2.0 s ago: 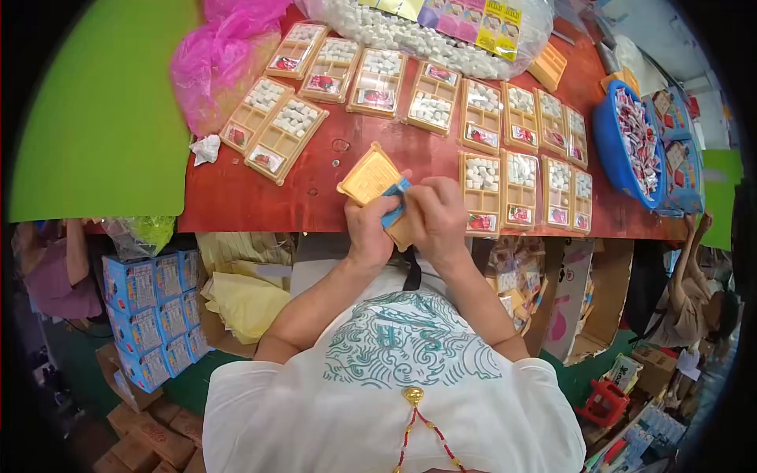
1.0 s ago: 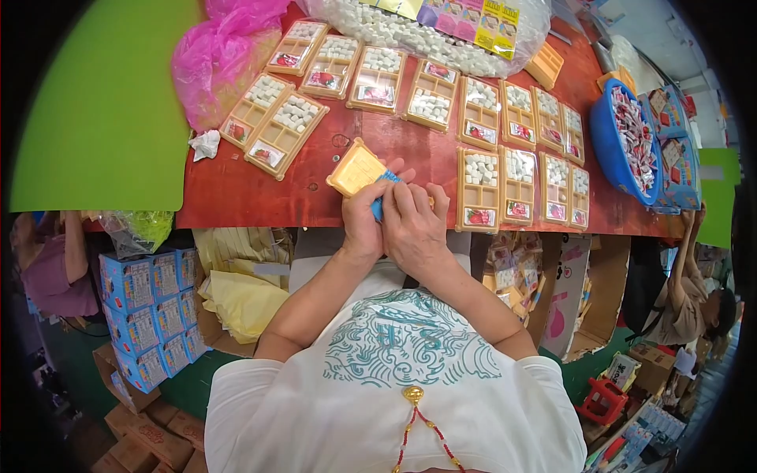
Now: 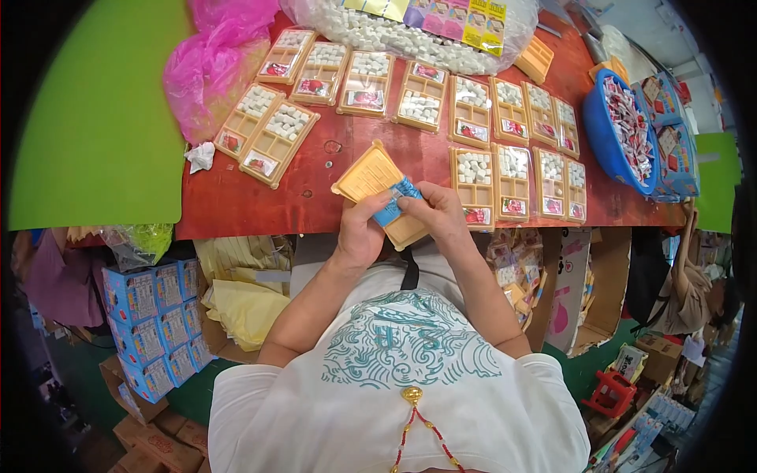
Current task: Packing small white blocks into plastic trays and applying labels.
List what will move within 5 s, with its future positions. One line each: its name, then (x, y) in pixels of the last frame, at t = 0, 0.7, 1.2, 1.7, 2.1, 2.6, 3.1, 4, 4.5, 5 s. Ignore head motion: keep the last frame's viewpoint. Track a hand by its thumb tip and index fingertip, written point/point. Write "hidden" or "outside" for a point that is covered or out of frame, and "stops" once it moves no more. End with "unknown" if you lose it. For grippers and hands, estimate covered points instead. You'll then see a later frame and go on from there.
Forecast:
orange tray with blue label: (384, 196) (384, 200) (415, 200) (461, 229) (494, 262) (535, 265) hidden hidden hidden hidden
orange tray of white blocks: (473, 188) (473, 188) (473, 188) (473, 188) (473, 188) (473, 188) (462, 185) (402, 170) stops
left hand: (382, 194)/(395, 171) (379, 190)/(385, 177) (410, 219)/(417, 196) (455, 243)/(463, 226) (487, 272)/(494, 257) (477, 288)/(494, 273) (441, 231)/(464, 203) (396, 202)/(393, 156) (410, 121)/(411, 100) (395, 27)/(402, 34)
right hand: (400, 202)/(399, 204) (390, 208)/(386, 208) (424, 202)/(413, 193) (470, 221)/(462, 212) (493, 267)/(494, 249) (530, 274)/(540, 272) (499, 219)/(508, 202) (402, 179)/(407, 147) (472, 58)/(470, 36) (435, 39)/(432, 30)

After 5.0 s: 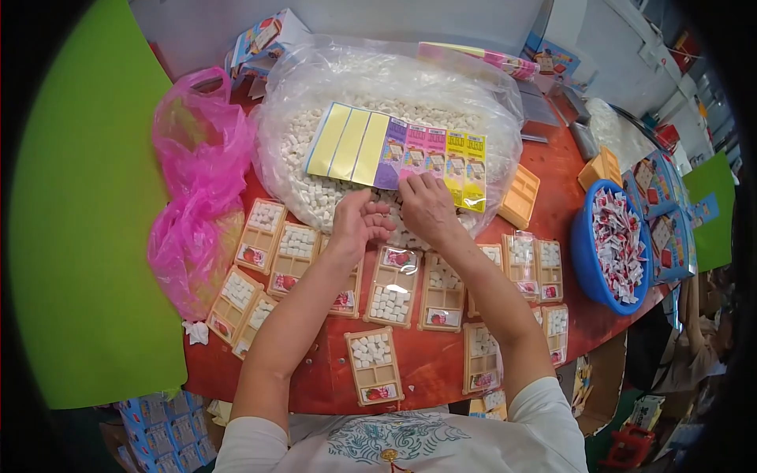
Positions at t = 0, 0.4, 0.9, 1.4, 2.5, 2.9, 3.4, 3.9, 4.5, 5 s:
sheet of colourful labels: (396, 154) (394, 165) (395, 161) (391, 161) (359, 226) stops
purple label strip: (390, 154) (391, 162) (391, 156) (463, 125) (294, 395) (285, 405) (305, 392) (314, 390) (359, 419) (364, 372)
left hand: (366, 193)/(375, 196) (370, 191)/(377, 192) (380, 190)/(390, 193) (349, 185)/(355, 181) (306, 407)/(319, 386) (272, 407)/(289, 387) (292, 393)/(312, 375) (296, 392)/(316, 370) (323, 407)/(331, 402) (333, 377)/(330, 376)
right hand: (409, 201)/(406, 191) (390, 203)/(392, 194) (394, 191)/(395, 187) (507, 125)/(497, 121) (401, 398)/(381, 387) (357, 371)/(369, 333) (358, 361)/(364, 327) (353, 404)/(357, 389) (391, 420)/(397, 416) (389, 359)/(399, 356)

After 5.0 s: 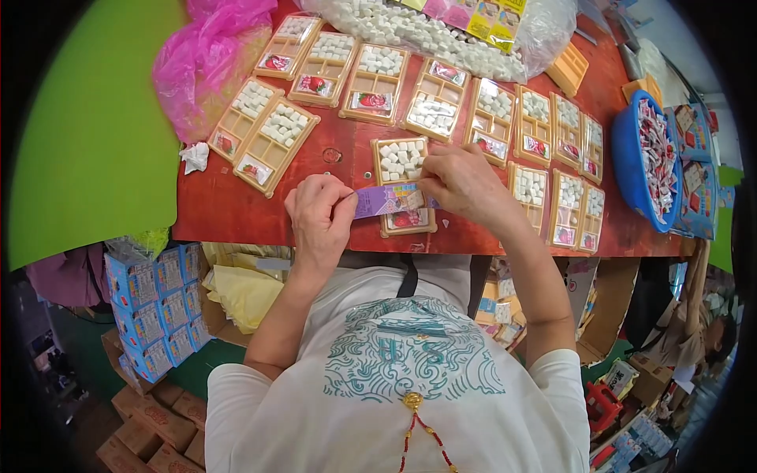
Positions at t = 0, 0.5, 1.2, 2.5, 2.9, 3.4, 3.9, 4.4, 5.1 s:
orange tray of white blocks: (403, 186) (403, 186) (403, 186) (404, 204) (406, 215) (390, 212) (369, 267) (362, 283) (355, 262)
purple label strip: (392, 197) (392, 196) (408, 196) (412, 219) (412, 230) (404, 226) (404, 282) (396, 291) (388, 283)
left hand: (353, 199)/(349, 197) (354, 195)/(348, 190) (406, 240)/(402, 198) (383, 233)/(373, 194) (386, 218)/(388, 201) (371, 208)/(378, 195) (339, 231)/(367, 255) (326, 244)/(359, 271) (321, 218)/(369, 254)
right hand: (424, 182)/(435, 182) (422, 179)/(431, 177) (442, 159)/(449, 157) (432, 188)/(430, 162) (433, 196)/(431, 173) (451, 220)/(448, 196) (409, 264)/(412, 256) (392, 275)/(395, 270) (389, 258)/(387, 236)

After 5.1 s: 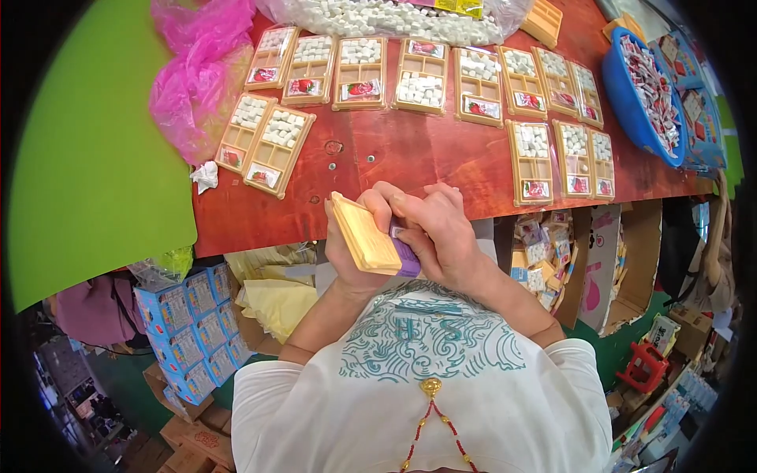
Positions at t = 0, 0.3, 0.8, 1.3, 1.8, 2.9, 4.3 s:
orange tray of white blocks: (369, 238) (383, 263) (380, 246) (362, 211) (375, 199) (419, 168) (410, 176)
purple label strip: (406, 254) (404, 247) (397, 231) (377, 201) (409, 223) (436, 180) (423, 186)
left hand: (330, 203)/(383, 230) (341, 196)/(382, 240) (350, 188)/(380, 222) (330, 163)/(360, 191) (340, 144)/(375, 182) (383, 194)/(405, 153) (421, 189)/(423, 164)
right hand: (404, 231)/(394, 205) (407, 229)/(393, 200) (407, 223)/(400, 206) (407, 262)/(387, 212) (413, 227)/(412, 218) (431, 197)/(429, 184) (439, 172)/(444, 168)

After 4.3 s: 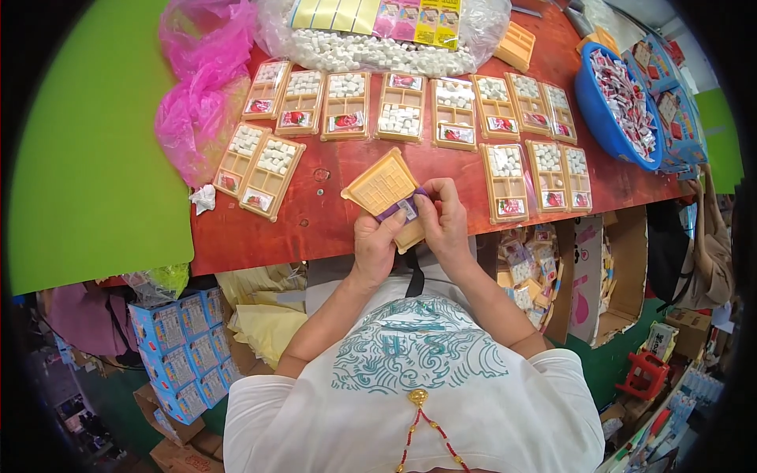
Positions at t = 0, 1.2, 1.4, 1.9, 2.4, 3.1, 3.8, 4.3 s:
orange tray of white blocks: (392, 200) (393, 202) (395, 206) (396, 210) (403, 217) (523, 275) (537, 291) hidden
orange tray of white blocks: (506, 182) (506, 182) (506, 182) (506, 182) (506, 182) (506, 182) (474, 198) (442, 200)
purple label strip: (403, 208) (403, 208) (406, 212) (407, 219) (408, 224) (521, 281) (536, 293) hidden
left hand: (401, 211)/(403, 188) (384, 197)/(393, 182) (391, 203)/(397, 187) (397, 210)/(402, 192) (392, 203)/(404, 192) (469, 236)/(478, 203) (470, 241)/(490, 210) (432, 241)/(453, 217)
right hand: (418, 195)/(423, 191) (408, 220)/(408, 190) (408, 224)/(409, 197) (406, 233)/(407, 206) (421, 219)/(408, 210) (524, 278)/(519, 265) (538, 289)/(535, 283) (544, 279)/(546, 280)

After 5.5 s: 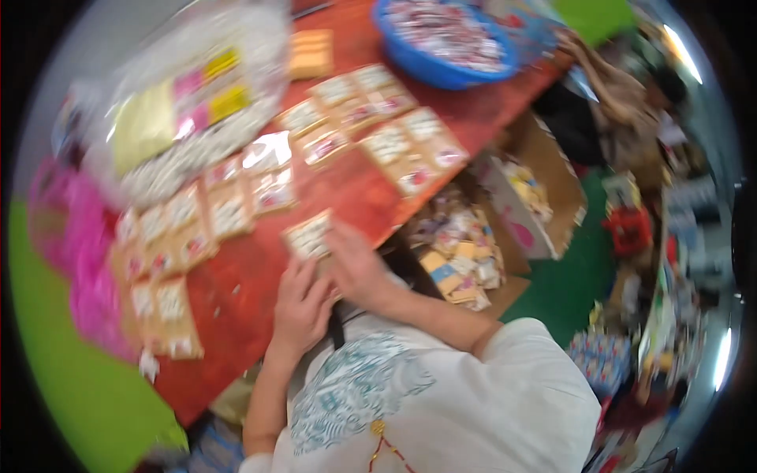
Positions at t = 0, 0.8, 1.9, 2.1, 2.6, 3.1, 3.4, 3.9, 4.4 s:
orange tray of white blocks: (316, 251) (306, 255) (268, 275) stops
sheet of colourful labels: (177, 109) (177, 109) (169, 105) (158, 113) (169, 146) (169, 140) (167, 137) (167, 123) (170, 109)
left hand: (330, 297)/(329, 275) (344, 292)/(327, 265) (287, 287)/(269, 259) (190, 210)/(197, 201) (176, 170)/(193, 164) (181, 164)/(193, 157) (181, 155)/(187, 146) (185, 138)/(189, 131) (189, 125)/(197, 119)
right hand: (336, 262)/(329, 233) (329, 256)/(317, 239) (230, 114)/(223, 111) (222, 116)/(209, 110) (201, 162)/(192, 149) (197, 162)/(196, 154) (200, 149)/(198, 145) (200, 131)/(198, 127) (201, 118)/(202, 114)

